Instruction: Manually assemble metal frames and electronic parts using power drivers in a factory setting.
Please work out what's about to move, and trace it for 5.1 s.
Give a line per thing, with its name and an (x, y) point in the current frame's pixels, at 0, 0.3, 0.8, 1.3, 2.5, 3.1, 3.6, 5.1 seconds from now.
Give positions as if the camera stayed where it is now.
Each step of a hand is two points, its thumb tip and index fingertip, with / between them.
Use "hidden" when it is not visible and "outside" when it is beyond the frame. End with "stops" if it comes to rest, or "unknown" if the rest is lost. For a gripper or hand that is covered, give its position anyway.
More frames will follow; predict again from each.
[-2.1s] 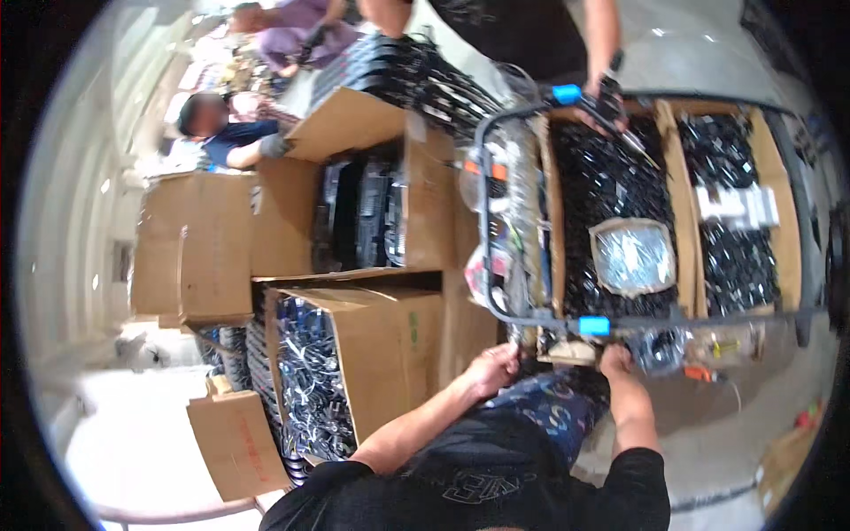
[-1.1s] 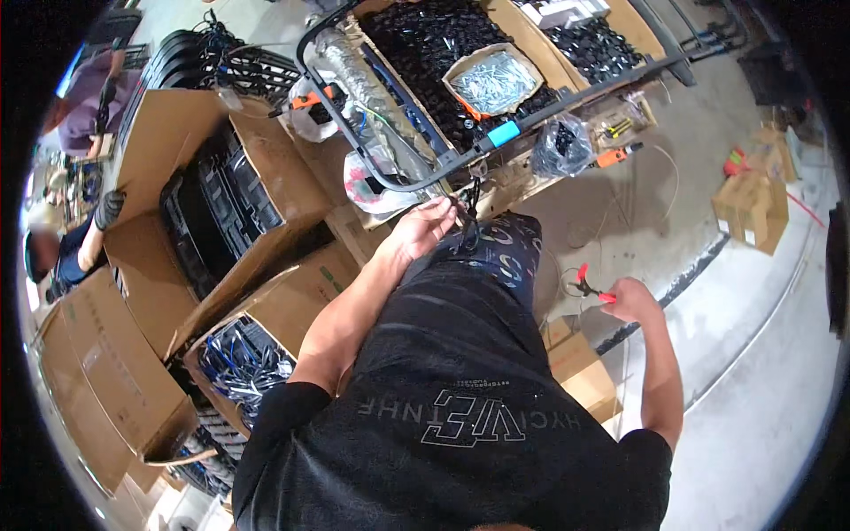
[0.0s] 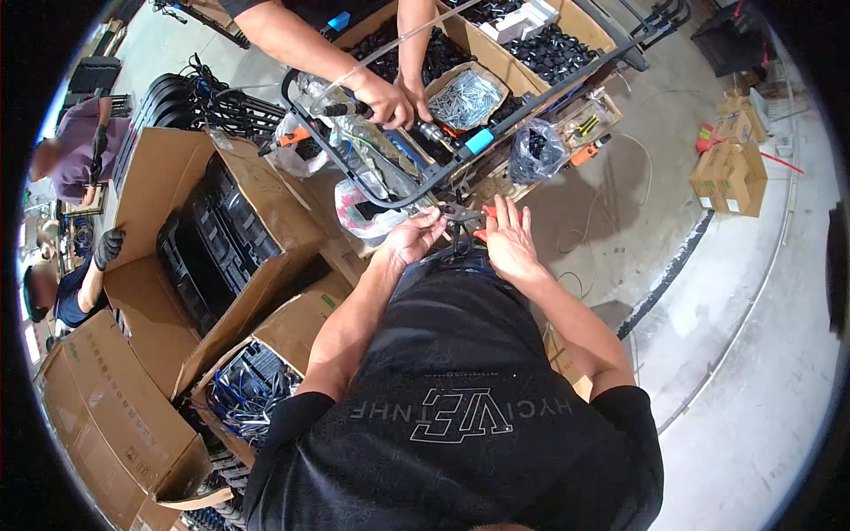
red-handled pliers: (478, 216) (470, 221) (467, 236) (457, 227) (469, 218) (459, 221) (459, 214) (520, 197)
black cable: (457, 226) (454, 227) (445, 227) (437, 225) (437, 225) (437, 225) (437, 225) hidden
left hand: (433, 211)/(435, 209) (435, 210)/(437, 208) (431, 207)/(438, 205) (418, 203)/(412, 192) (428, 200)/(414, 198) (424, 210)/(412, 197) (428, 204)/(413, 196) (245, 242)/(245, 250)
right hand: (495, 235)/(495, 215) (485, 234)/(490, 216) (486, 262)/(490, 223) (471, 248)/(480, 215) (479, 234)/(457, 223) (474, 241)/(460, 242) (475, 231)/(462, 232) (558, 259)/(559, 259)

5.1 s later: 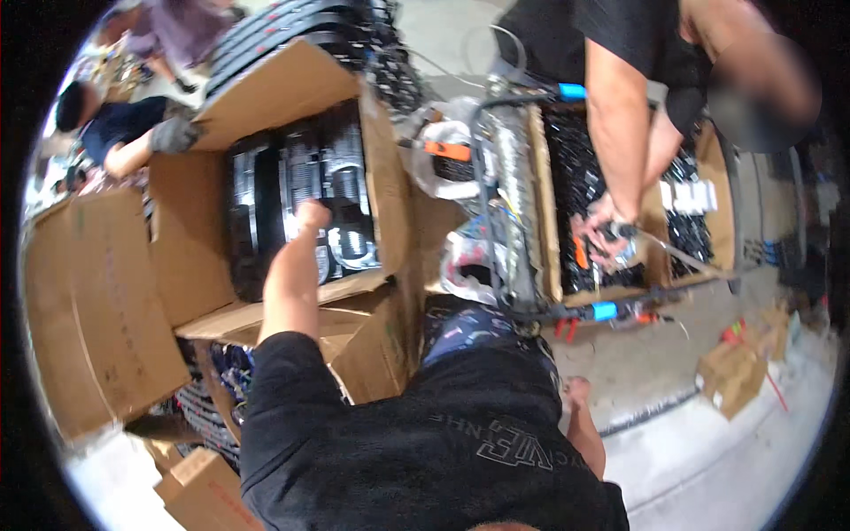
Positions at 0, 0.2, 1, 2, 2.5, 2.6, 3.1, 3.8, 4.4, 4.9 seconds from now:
black vented plastic cover: (345, 192) (320, 177) (434, 216) (519, 232) (513, 229) (512, 218) stops
orange pneumatic screwdriver: (645, 319) (645, 319) (662, 315) (633, 356) (621, 365) (625, 368) (669, 378) (674, 365) (709, 373) (664, 401)
left hand: (321, 209)/(316, 214) (288, 212)/(278, 209) (379, 224)/(384, 222) (481, 215)/(465, 203) (475, 221)/(464, 212) (481, 241)/(475, 238) (497, 271)/(492, 257) (487, 265)/(485, 266) (472, 284)/(468, 294) (538, 318)/(531, 336)
right hand: (572, 377)/(573, 378) (560, 368)/(559, 370) (632, 303)/(630, 303) (626, 333)/(621, 335) (620, 338)/(614, 338) (626, 342)/(622, 341) (672, 355)/(675, 355) (676, 338)/(679, 336) (713, 337)/(714, 322) (666, 356)/(666, 335)

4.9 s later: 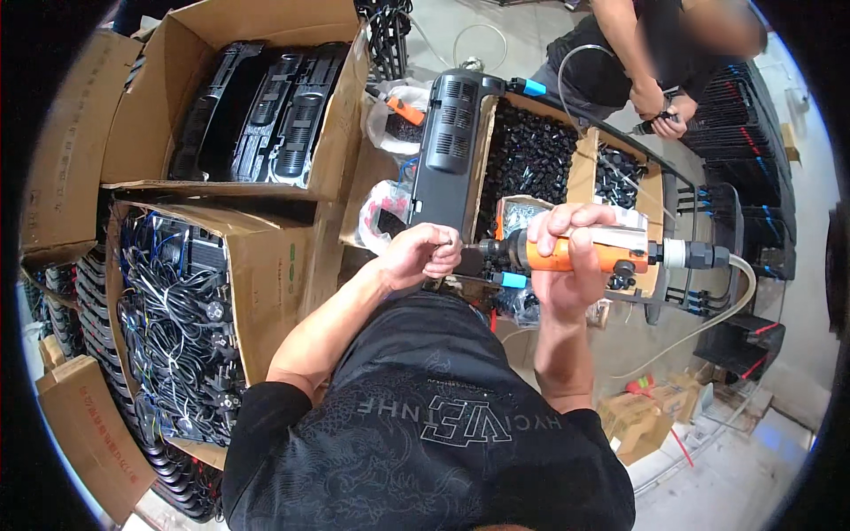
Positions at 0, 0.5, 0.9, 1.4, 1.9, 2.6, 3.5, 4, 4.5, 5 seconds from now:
orange pneumatic screwdriver: (584, 254) (584, 247) (561, 237) (514, 169) (464, 128) (448, 130) (457, 127) (551, 251) (566, 276) (550, 273)
left hand: (448, 235)/(436, 255) (460, 240)/(448, 258) (451, 231)/(438, 250) (418, 183)/(412, 207) (435, 189)/(416, 200) (401, 187)/(404, 197) (399, 190)/(408, 192) (457, 233)/(463, 234) (470, 250)/(472, 254) (449, 228)/(463, 236)
right hand: (582, 239)/(581, 218) (581, 224)/(583, 211) (559, 215)/(559, 206) (509, 142)/(507, 141) (447, 111)/(453, 109) (426, 121)/(433, 116) (431, 116)/(437, 114) (554, 231)/(549, 221) (575, 254)/(569, 247) (557, 258)/(549, 246)

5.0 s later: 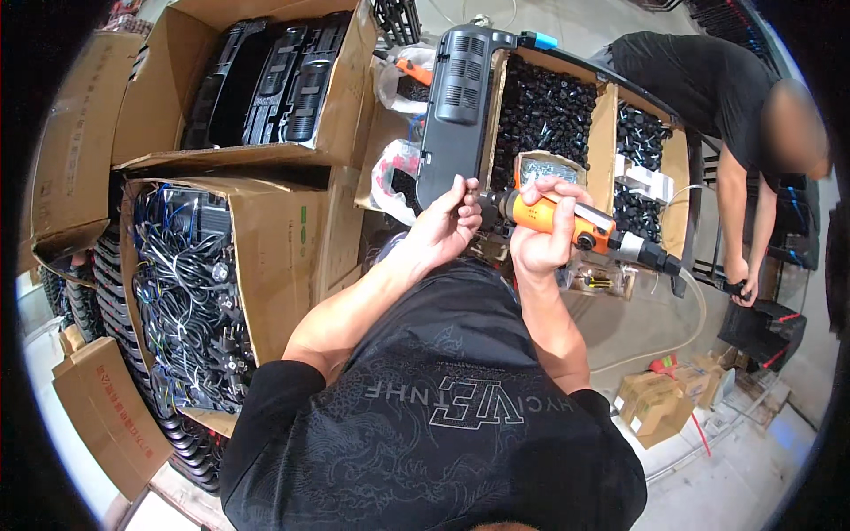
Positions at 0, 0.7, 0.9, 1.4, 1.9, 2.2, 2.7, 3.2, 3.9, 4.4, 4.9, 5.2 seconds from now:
orange pneumatic screwdriver: (563, 222) (554, 244) (547, 250) (545, 251) (537, 240) (523, 232) (530, 237) (529, 231) (556, 261) (556, 282) (552, 282) (559, 277)
left hand: (457, 182)/(472, 189) (433, 206)/(411, 219) (440, 212)/(411, 222) (442, 213)/(412, 221) (443, 215)/(413, 222) (442, 212)/(415, 222) (399, 228)/(409, 229) (403, 231)/(415, 235) (419, 227)/(434, 231) (444, 227)/(452, 239) (450, 238)/(464, 240) (455, 233)/(466, 232)
right hand: (570, 205)/(561, 191) (539, 221)/(545, 213) (532, 226)/(541, 221) (527, 229)/(537, 224) (514, 218)/(523, 214) (492, 217)/(501, 212) (501, 217)/(511, 213) (500, 214)/(507, 212) (546, 241)/(550, 231) (542, 264)/(547, 250) (535, 261)/(544, 251) (544, 256)/(550, 244)

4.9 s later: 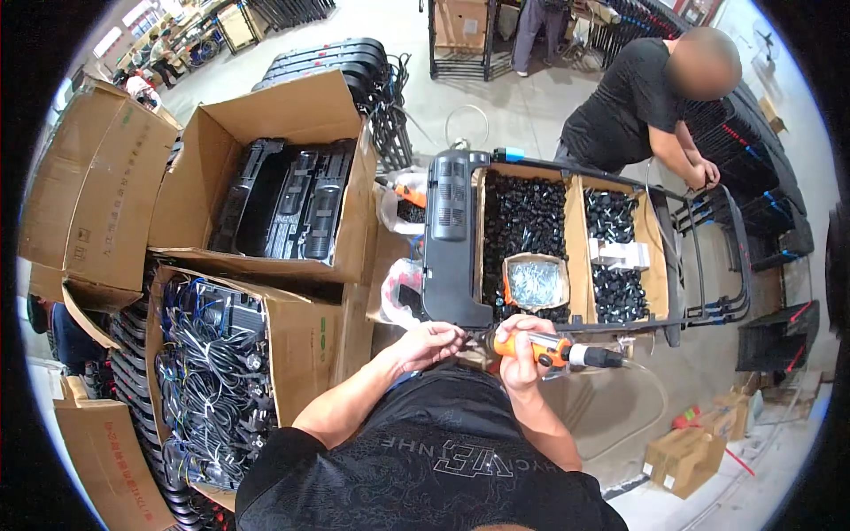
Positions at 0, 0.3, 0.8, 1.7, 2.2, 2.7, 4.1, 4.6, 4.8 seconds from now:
orange pneumatic screwdriver: (535, 348) (539, 343) (537, 339) (498, 322) (477, 312) (477, 310) (477, 297) (457, 274) (450, 278)
left hand: (453, 332)/(464, 333) (456, 327)/(466, 326) (456, 339)/(466, 337) (401, 326)/(410, 322) (410, 320)/(420, 317) (413, 319)/(423, 321) (423, 306)/(432, 305) (399, 304)/(411, 306) (394, 309)/(405, 309)
right hand: (519, 334)/(525, 325) (524, 328)/(528, 318) (536, 324)/(532, 318) (478, 311)/(481, 303) (449, 311)/(453, 304) (451, 308)/(456, 302) (477, 282)/(469, 273) (441, 263)/(443, 256) (428, 269)/(432, 263)

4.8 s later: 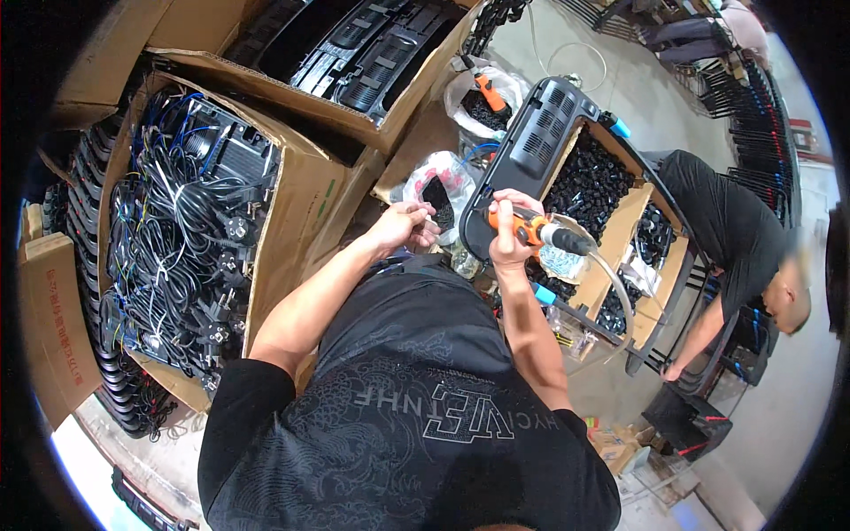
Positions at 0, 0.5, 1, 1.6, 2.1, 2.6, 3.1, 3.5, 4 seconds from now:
orange pneumatic screwdriver: (525, 226) (520, 214) (512, 215) (567, 240) (625, 232) (657, 167) (650, 120) (639, 110) (640, 111)
left hand: (425, 210)/(436, 215) (434, 216)/(439, 220) (444, 209)/(443, 219) (478, 199)/(478, 207) (549, 178)/(545, 184) (571, 140)/(574, 154) (551, 117)/(553, 127) (549, 111)/(546, 123) (557, 116)/(557, 126)
right hand: (506, 202)/(513, 198) (490, 197)/(500, 190) (484, 197)/(493, 190) (561, 221)/(566, 211) (636, 230)/(631, 216) (662, 158)/(661, 154) (644, 102)/(647, 104) (626, 93)/(630, 95) (628, 95)/(633, 97)

